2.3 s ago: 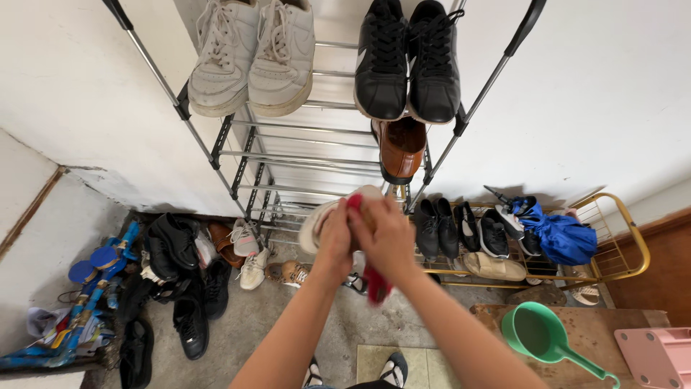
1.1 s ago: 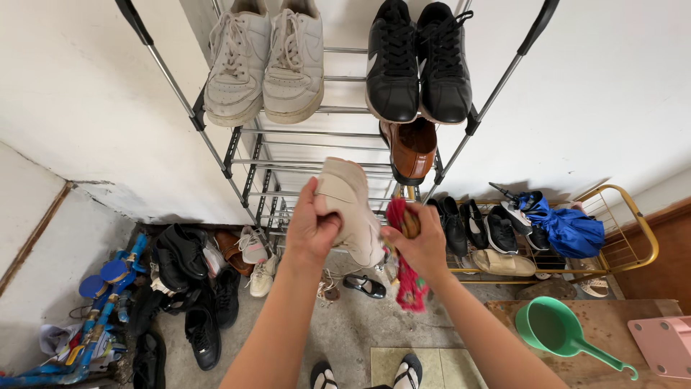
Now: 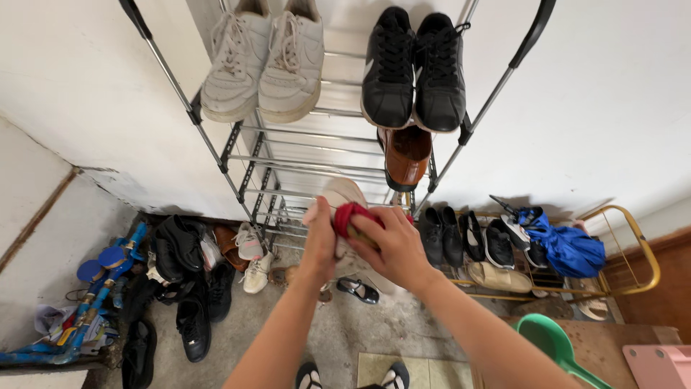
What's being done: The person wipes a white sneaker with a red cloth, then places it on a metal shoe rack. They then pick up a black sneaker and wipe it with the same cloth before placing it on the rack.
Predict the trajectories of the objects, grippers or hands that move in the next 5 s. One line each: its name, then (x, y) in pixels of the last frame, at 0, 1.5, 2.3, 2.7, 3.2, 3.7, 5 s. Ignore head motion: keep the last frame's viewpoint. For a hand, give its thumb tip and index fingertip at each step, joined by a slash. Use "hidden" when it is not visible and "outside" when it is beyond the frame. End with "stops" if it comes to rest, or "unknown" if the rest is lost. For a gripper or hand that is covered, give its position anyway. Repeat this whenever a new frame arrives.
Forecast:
small white sneaker with pink lining: (343, 214) (480, 258) (493, 236) (445, 224) (418, 217) (403, 220) (403, 220)
red patterned cloth: (352, 221) (550, 327) (516, 306) (455, 283) (420, 267) (426, 273) (283, 274)
left hand: (317, 198)/(347, 200) (445, 232)/(454, 241) (466, 224)/(457, 219) (434, 244)/(426, 242) (428, 240)/(424, 232) (404, 257)/(401, 252) (291, 240)/(284, 247)
right hand: (354, 241)/(357, 218) (506, 303)/(511, 282) (495, 270)/(494, 277) (448, 250)/(443, 256) (420, 240)/(416, 245) (418, 248)/(422, 254) (293, 280)/(290, 241)

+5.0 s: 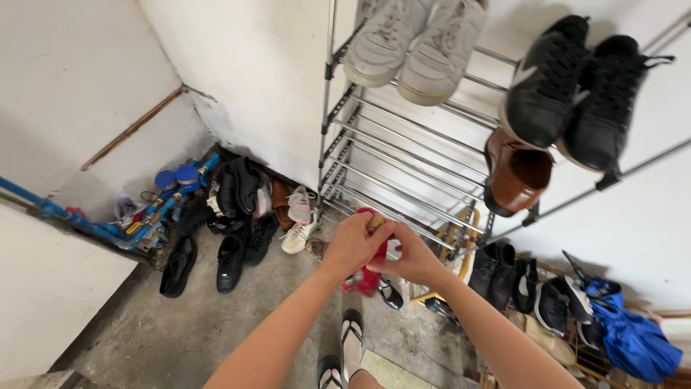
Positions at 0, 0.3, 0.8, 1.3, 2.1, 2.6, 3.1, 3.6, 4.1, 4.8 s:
red patterned cloth: (367, 254) (354, 243) (318, 209) (270, 178) (258, 197) (281, 222) (286, 232) (295, 235) (285, 252) (264, 257)
all-black lace-up sneaker: (229, 263) (229, 263) (229, 263) (229, 263) (229, 263) (229, 263) (229, 263) (251, 257) (254, 213) (259, 177)
left hand: (390, 226)/(377, 230) (338, 209)/(334, 215) (215, 192)/(214, 199) (173, 194)/(169, 197) (194, 221)/(191, 227) (243, 232)/(242, 236) (244, 230)/(249, 234) (256, 250)/(248, 253) (238, 249)/(239, 242) (272, 205)/(262, 207)
right hand: (373, 263)/(379, 227) (363, 227)/(360, 217) (325, 193)/(329, 198) (278, 172)/(280, 176) (265, 191)/(266, 194) (286, 220)/(285, 222) (291, 229)/(291, 230) (305, 225)/(303, 226) (268, 225)/(292, 213) (270, 204)/(288, 184)

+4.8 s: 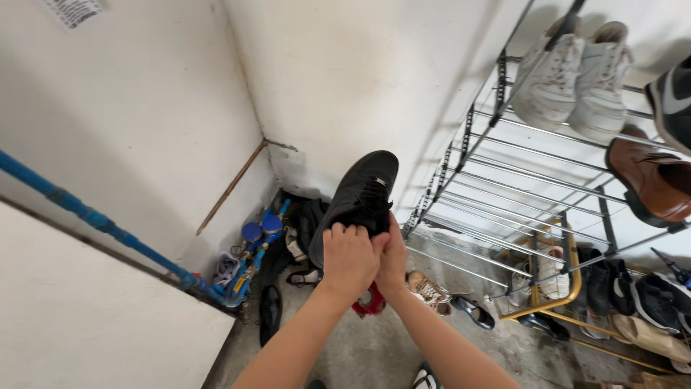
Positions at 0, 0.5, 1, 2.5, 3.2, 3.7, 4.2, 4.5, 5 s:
red patterned cloth: (369, 299) (367, 277) (425, 201) (415, 166) (386, 174) (378, 169) (367, 177) (334, 181) (349, 164)
all-black lace-up sneaker: (358, 203) (359, 196) (371, 211) (360, 201) (354, 196) (329, 197) (315, 202) stops
left hand: (382, 236)/(362, 238) (332, 200)/(346, 200) (370, 216)/(383, 210) (339, 189)/(371, 185) (323, 185)/(358, 181) (293, 181)/(342, 174) (293, 186)/(343, 176) (289, 177)/(334, 166) (293, 181)/(337, 172)
right hand: (371, 234)/(388, 210) (359, 241)/(372, 210) (446, 187)/(459, 175) (406, 169)/(415, 150) (380, 179)/(388, 164) (377, 168)/(382, 150) (366, 177)/(368, 155) (344, 201)/(338, 179) (338, 178)/(336, 160)

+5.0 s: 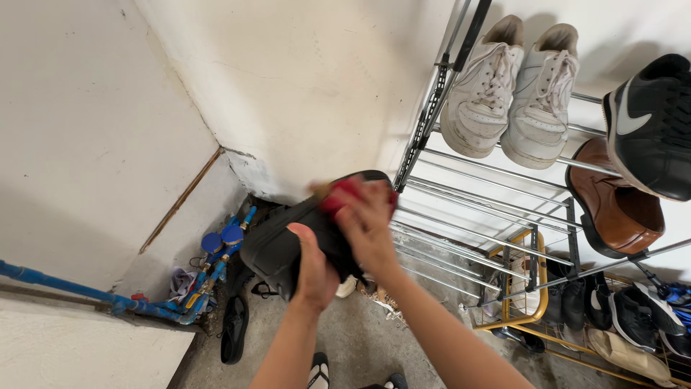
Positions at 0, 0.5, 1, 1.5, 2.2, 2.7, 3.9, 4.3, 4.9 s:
red patterned cloth: (351, 198) (369, 199) (394, 202) (360, 203) (407, 196) (423, 207) (368, 219) (410, 186) (398, 178)
all-black lace-up sneaker: (311, 234) (313, 240) (325, 241) (314, 240) (331, 233) (362, 222) (359, 235) (371, 237) (374, 225)
left hand: (288, 225)/(338, 204) (298, 230)/(347, 213) (316, 233)/(360, 225) (301, 230)/(342, 211) (293, 227)/(340, 215) (347, 230)/(363, 219) (319, 216)/(359, 213) (345, 230)/(379, 232) (340, 221)/(372, 215)
right hand: (340, 215)/(336, 193) (369, 188)/(376, 181) (401, 187)/(396, 180) (346, 233)/(345, 215) (406, 208)/(409, 194) (403, 187)/(418, 175) (359, 240)/(358, 223) (395, 186)/(407, 170) (388, 188)/(394, 169)

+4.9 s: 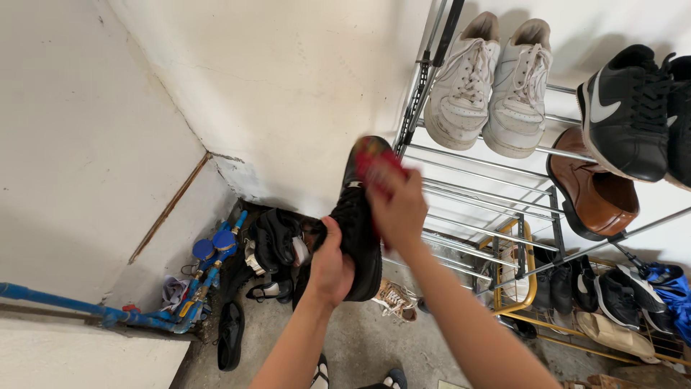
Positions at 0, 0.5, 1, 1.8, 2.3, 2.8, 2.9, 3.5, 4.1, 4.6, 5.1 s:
red patterned cloth: (378, 173) (365, 258) (382, 153) (342, 200) (341, 188) (340, 193) (336, 238) (370, 178) (377, 233) (380, 241) (362, 252)
all-black lace-up sneaker: (358, 221) (309, 196) (362, 237) (347, 217) (345, 217) (341, 222) (328, 204) (351, 233) (338, 221) (348, 231) (329, 243)
left hand: (324, 220)/(356, 212) (288, 211)/(312, 202) (319, 224)/(357, 214) (302, 214)/(339, 205) (301, 214)/(344, 203) (305, 214)/(343, 206) (302, 211)/(333, 203) (316, 214)/(345, 207) (305, 199)/(336, 195) (349, 208)/(359, 229) (323, 255)/(317, 223)
right hand: (369, 184)/(374, 165) (363, 259)/(358, 243) (368, 158)/(378, 142) (334, 222)/(331, 201) (337, 205)/(334, 189) (338, 210)/(336, 191) (329, 250)/(328, 232) (366, 174)/(370, 152) (374, 216)/(373, 211) (370, 191)/(361, 200) (360, 216)/(356, 216)

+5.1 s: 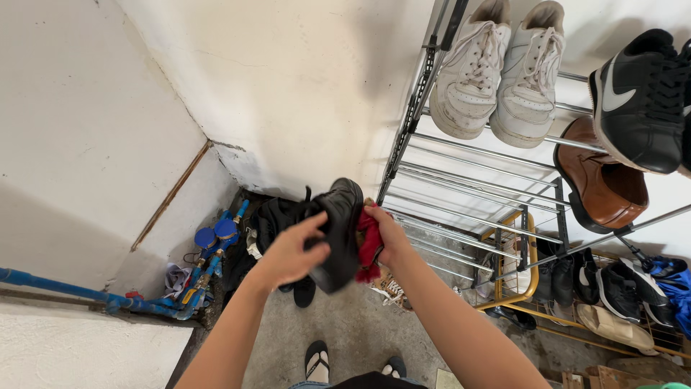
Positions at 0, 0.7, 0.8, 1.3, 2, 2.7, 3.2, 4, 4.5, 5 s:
red patterned cloth: (368, 243) (365, 233) (370, 214) (358, 210) (347, 204) (339, 204) (339, 218) (402, 247) (416, 236) (344, 218)
all-black lace-up sneaker: (336, 233) (314, 218) (321, 219) (329, 212) (336, 208) (330, 213) (324, 206) (321, 222) (346, 223) (343, 251)
left hand: (329, 246)/(324, 214) (318, 166)/(311, 193) (311, 170)/(313, 198) (302, 174)/(308, 204) (304, 170)/(305, 201) (304, 177)/(311, 197) (274, 170)/(286, 206) (325, 166)/(322, 197) (353, 218)/(343, 213) (300, 189)/(348, 198)
right hand: (367, 207)/(363, 207) (377, 198)/(365, 200) (382, 198)/(371, 189) (355, 198)/(357, 187) (339, 218)/(341, 208) (338, 222)/(341, 212) (322, 246)/(327, 238) (353, 234)/(344, 191) (371, 229)/(360, 202) (340, 222)/(345, 189)

